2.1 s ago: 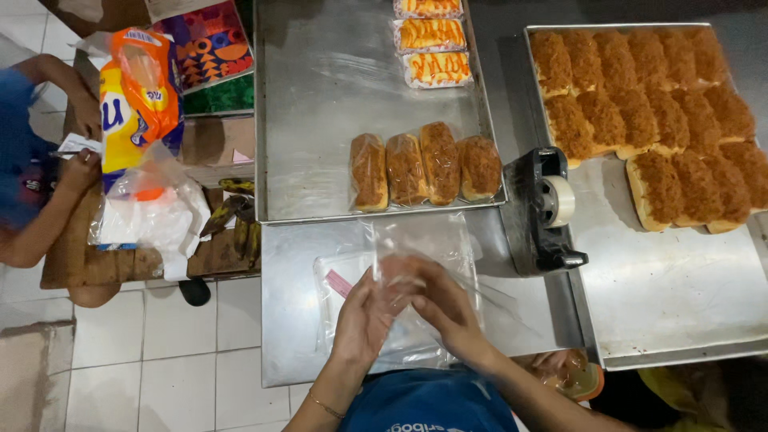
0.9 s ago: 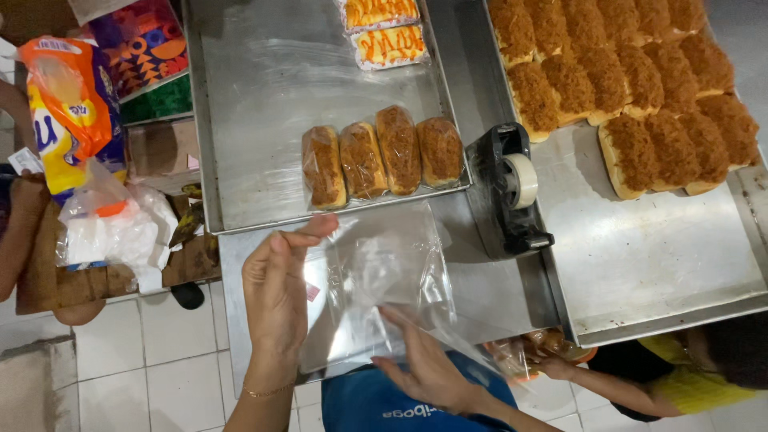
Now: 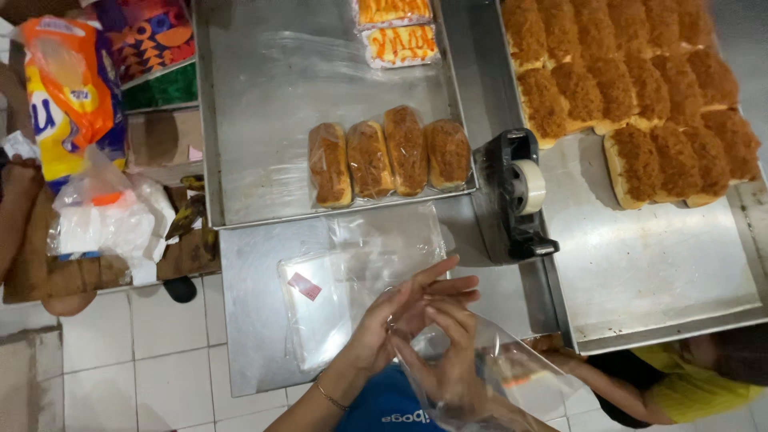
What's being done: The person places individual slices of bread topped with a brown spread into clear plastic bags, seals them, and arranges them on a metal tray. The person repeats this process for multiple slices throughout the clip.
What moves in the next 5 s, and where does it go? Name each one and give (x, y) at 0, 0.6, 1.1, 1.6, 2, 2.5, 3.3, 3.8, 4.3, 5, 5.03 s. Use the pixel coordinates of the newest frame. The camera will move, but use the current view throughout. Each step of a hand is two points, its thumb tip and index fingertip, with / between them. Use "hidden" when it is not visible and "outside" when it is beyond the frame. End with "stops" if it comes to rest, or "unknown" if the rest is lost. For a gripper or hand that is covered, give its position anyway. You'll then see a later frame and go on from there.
bun with brown floss topping: (542, 106) (542, 106) (549, 102) (568, 161) (591, 182) (553, 245) (468, 248) (459, 218) (446, 190) (589, 104) (601, 98)
clear plastic bag: (474, 366) (353, 254) (319, 232) (331, 223) (338, 188) (385, 202) (478, 234) (472, 223) (467, 202) (621, 101) (635, 95)
left hand: (411, 289)/(455, 266) (313, 236)/(325, 214) (304, 236)/(313, 212) (299, 233)/(308, 201) (334, 211)/(342, 176) (363, 221)/(379, 191) (452, 285)/(427, 225) (419, 259)/(393, 221) (407, 238)/(384, 199) (534, 142)/(526, 120) (545, 135)/(539, 115)
right hand: (400, 346)/(432, 316) (568, 173)/(604, 153) (538, 144)/(580, 133) (558, 201)/(579, 194) (591, 225)/(608, 214) (570, 286)/(581, 239) (516, 302)/(518, 247) (526, 276)/(505, 208) (586, 255)/(551, 221) (614, 215)/(604, 191) (625, 208)/(618, 184)

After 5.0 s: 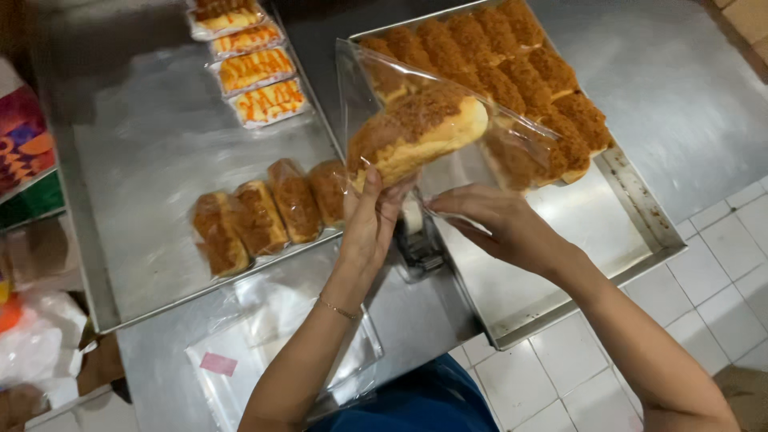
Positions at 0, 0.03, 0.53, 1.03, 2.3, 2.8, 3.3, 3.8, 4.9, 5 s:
bun with brown floss topping: (416, 132) (426, 124) (498, 49) (406, 24) (338, 278) (298, 344) (306, 336) (307, 331) (310, 328) (314, 328)
clear plastic bag: (426, 130) (438, 121) (513, 51) (432, 37) (337, 273) (298, 341) (311, 326) stops
left hand: (372, 179)/(371, 157) (382, 170)/(382, 149) (464, 82)/(448, 70) (380, 73)/(374, 55) (351, 386)/(294, 348) (303, 396)/(274, 346) (305, 364)/(302, 329) (302, 377)/(286, 321) (287, 337)/(342, 329) (290, 326)/(349, 330)
right hand: (446, 230)/(426, 214) (456, 221)/(438, 204) (544, 137)/(552, 103) (530, 157)/(535, 154) (393, 362)/(395, 274) (346, 382)/(343, 332) (348, 359)/(335, 318) (353, 345)/(328, 317) (329, 347)/(310, 324) (322, 334)/(316, 321)

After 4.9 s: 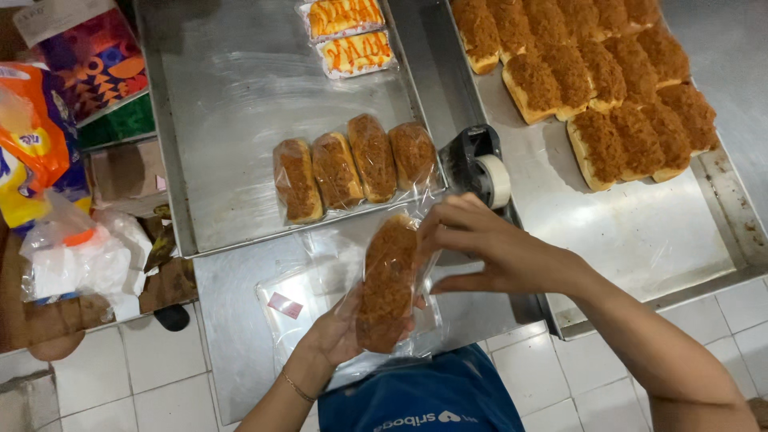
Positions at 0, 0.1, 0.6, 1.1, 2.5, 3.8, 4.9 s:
bun with brown floss topping: (389, 283) (393, 284) (393, 280) (405, 283) (365, 224) (388, 248) (420, 286)
clear plastic bag: (391, 278) (396, 279) (397, 276) (406, 282) (370, 226) (392, 245) (422, 279)
left hand: (368, 288)/(416, 289) (372, 277)/(425, 291) (373, 266)/(429, 290) (369, 298)/(436, 296) (384, 251)/(360, 207) (404, 282)/(383, 247) (383, 283)/(374, 255)
right hand: (435, 302)/(417, 276) (430, 287)/(426, 273) (445, 290)/(429, 284) (448, 292)/(469, 279) (525, 255)/(522, 262) (478, 267)/(514, 226) (443, 239)/(418, 239)

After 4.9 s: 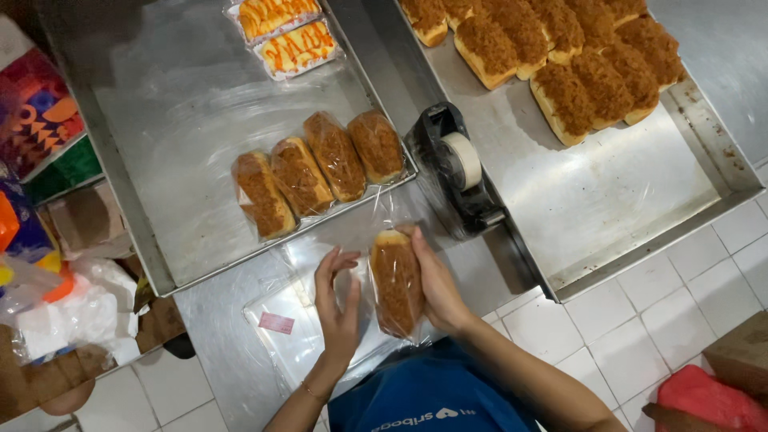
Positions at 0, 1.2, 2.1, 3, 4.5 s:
bun with brown floss topping: (396, 283) (397, 313) (407, 317) (373, 303) (349, 345)
clear plastic bag: (396, 276) (399, 306) (409, 317) (376, 301) (340, 342)
left hand: (360, 286)/(346, 259) (418, 273)/(400, 250) (375, 342)/(433, 272) (369, 329)/(391, 322) (366, 404)/(380, 397)
right hand: (408, 232)/(387, 235) (415, 280)/(417, 281) (433, 284)/(424, 287) (494, 215)/(491, 213) (378, 360)/(372, 364)

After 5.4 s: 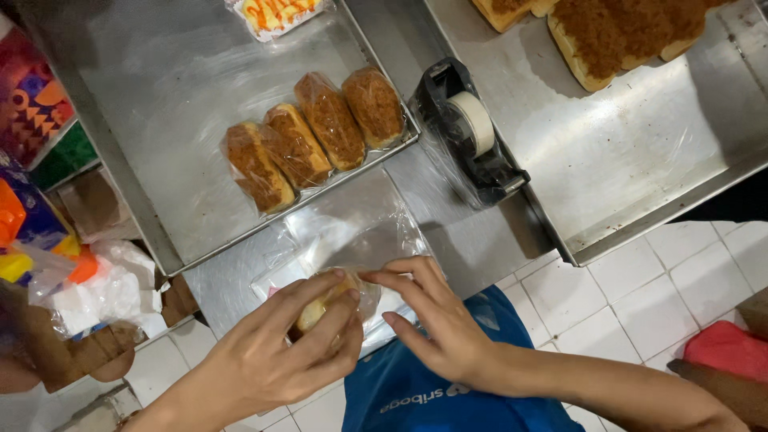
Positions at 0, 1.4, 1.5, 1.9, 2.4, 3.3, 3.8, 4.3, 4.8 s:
bun with brown floss topping: (322, 307) (375, 287) (366, 279) (354, 278) (351, 275) (354, 325) (354, 322) (346, 312) (245, 297)
clear plastic bag: (330, 302) (374, 277) (367, 274) (356, 273) (353, 271) (355, 319) (358, 318) (347, 310) (248, 293)
left hand: (348, 328)/(354, 332) (388, 323)/(369, 274) (403, 326)/(391, 267) (376, 324)/(379, 275) (367, 316)/(365, 273) (372, 336)/(398, 338) (374, 326)/(384, 349) (359, 322)/(372, 323) (276, 324)/(250, 282)
right hand: (385, 321)/(368, 289) (386, 255)/(385, 238) (387, 253)/(386, 240) (489, 207)/(480, 197) (531, 195)/(537, 199) (408, 318)/(412, 332) (386, 328)/(410, 339) (389, 328)/(360, 281) (326, 328)/(286, 267)

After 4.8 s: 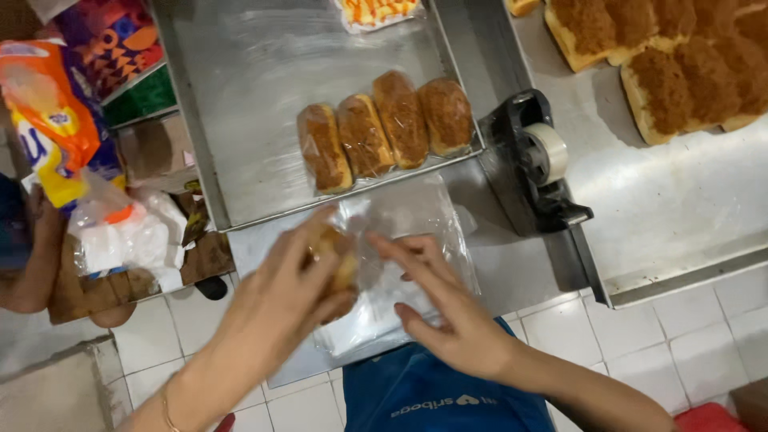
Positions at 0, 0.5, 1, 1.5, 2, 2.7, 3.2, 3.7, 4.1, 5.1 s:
bun with brown floss topping: (329, 264) (279, 159) stops
clear plastic bag: (332, 260) (279, 159) stops
clear plastic bag: hidden (396, 270) (396, 270) (405, 286) (446, 319) (450, 250) (451, 283) (507, 361) (474, 332) (320, 225)
left hand: (347, 296)/(338, 251) (295, 139)/(268, 112) (280, 132)/(269, 117) (413, 281)/(425, 262) (389, 286)/(436, 264) (408, 254)/(416, 217) (402, 291)/(416, 263) (512, 348)/(544, 339) (360, 283)/(377, 249) (293, 245)/(301, 214)
right hand: (404, 310)/(384, 243) (462, 288)/(466, 236) (436, 325)/(413, 308) (426, 315)/(424, 308) (568, 330)/(564, 326) (538, 256)/(539, 252) (526, 315)/(470, 304) (454, 387)/(423, 373) (480, 358)/(449, 332) (607, 121)/(611, 84)

